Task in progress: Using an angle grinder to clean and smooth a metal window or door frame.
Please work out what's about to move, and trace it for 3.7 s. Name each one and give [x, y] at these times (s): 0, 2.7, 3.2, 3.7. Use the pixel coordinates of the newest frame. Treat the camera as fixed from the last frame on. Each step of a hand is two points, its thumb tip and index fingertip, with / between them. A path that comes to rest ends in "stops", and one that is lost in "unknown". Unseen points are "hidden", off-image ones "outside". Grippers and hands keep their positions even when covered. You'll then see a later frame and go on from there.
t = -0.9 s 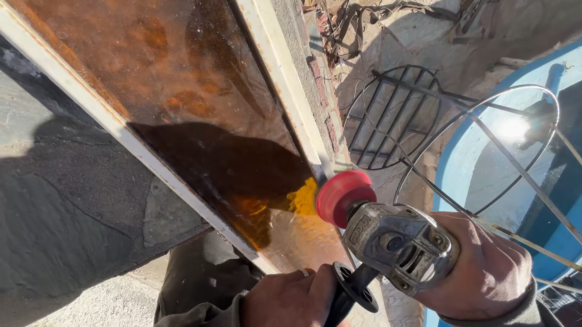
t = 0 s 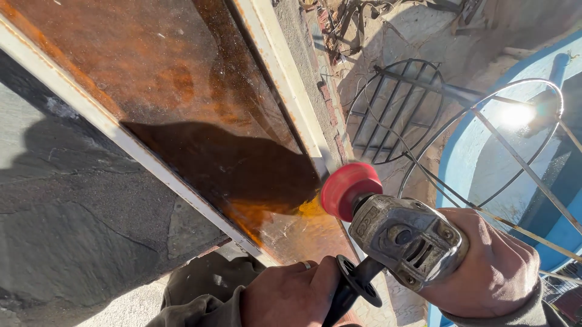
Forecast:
angle grinder with red wire cup brush: [400, 236] [282, 155] [295, 154] [442, 187]
left hand: [338, 314]/[322, 275] [306, 303]/[261, 239] [309, 305]/[264, 248] [387, 309]/[369, 272]

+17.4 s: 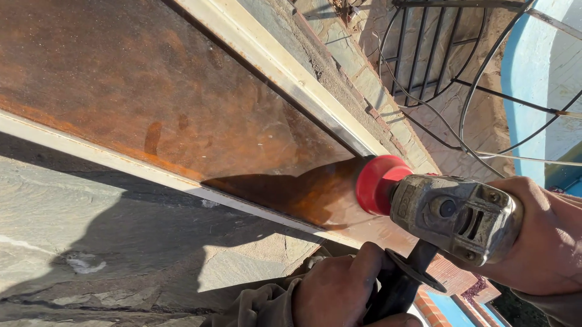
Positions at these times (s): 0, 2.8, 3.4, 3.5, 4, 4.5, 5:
angle grinder with red wire cup brush: [446, 213] [406, 180] [403, 186] [379, 166] [391, 159] [394, 158] [395, 140]
left hand: [403, 321]/[381, 262] [398, 309]/[374, 249] [387, 314]/[358, 250] [371, 312]/[339, 240] [365, 300]/[345, 239] [367, 287]/[344, 239] [360, 284]/[337, 245]

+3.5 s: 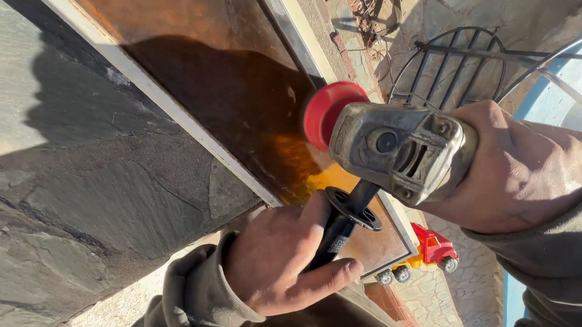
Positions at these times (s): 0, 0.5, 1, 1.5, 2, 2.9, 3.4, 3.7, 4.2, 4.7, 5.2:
angle grinder with red wire cup brush: [389, 147] [402, 144] [405, 143] [409, 125] [403, 134] [395, 59] [381, 116] [382, 132] [407, 136] [419, 119] [408, 100]
left hand: [359, 274]/[339, 207] [355, 272]/[345, 209] [359, 258]/[344, 210] [353, 253]/[337, 214] [346, 245]/[328, 208] [291, 215]/[273, 152] [275, 242]/[261, 221] [269, 234]/[259, 229] [289, 235]/[284, 230] [286, 226]/[291, 223] [289, 220]/[280, 212]
right hand: [409, 197]/[454, 132] [419, 188]/[471, 118] [421, 183]/[471, 121] [430, 185]/[473, 113] [421, 181]/[464, 106] [388, 127]/[449, 42] [357, 169]/[428, 112] [366, 175]/[436, 120] [400, 189]/[469, 136] [403, 174]/[469, 109] [402, 168]/[455, 97]

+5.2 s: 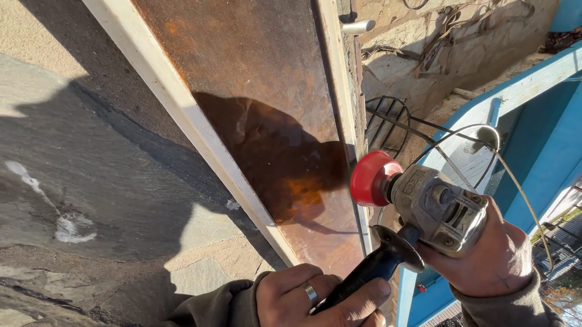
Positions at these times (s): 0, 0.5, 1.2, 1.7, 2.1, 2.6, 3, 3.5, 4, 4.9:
angle grinder with red wire cup brush: [435, 205] [439, 202] [442, 198] [445, 194] [447, 189] [452, 185] [461, 180] [471, 175] [475, 164] [489, 162]
left hand: [368, 304]/[372, 302] [362, 299]/[373, 289] [364, 293]/[365, 291] [369, 297]/[384, 280] [367, 297]/[382, 276] [354, 294]/[375, 287] [377, 290]/[390, 267] [352, 279]/[367, 271] [349, 284]/[370, 268] [339, 277]/[340, 273]
right hand: [410, 243]/[444, 194] [414, 242]/[452, 193] [417, 236]/[461, 192] [417, 231]/[463, 183] [419, 227]/[465, 179] [470, 216]/[489, 169] [489, 207]/[491, 174] [457, 192]/[454, 175] [409, 171]/[409, 161] [405, 149]/[405, 142]

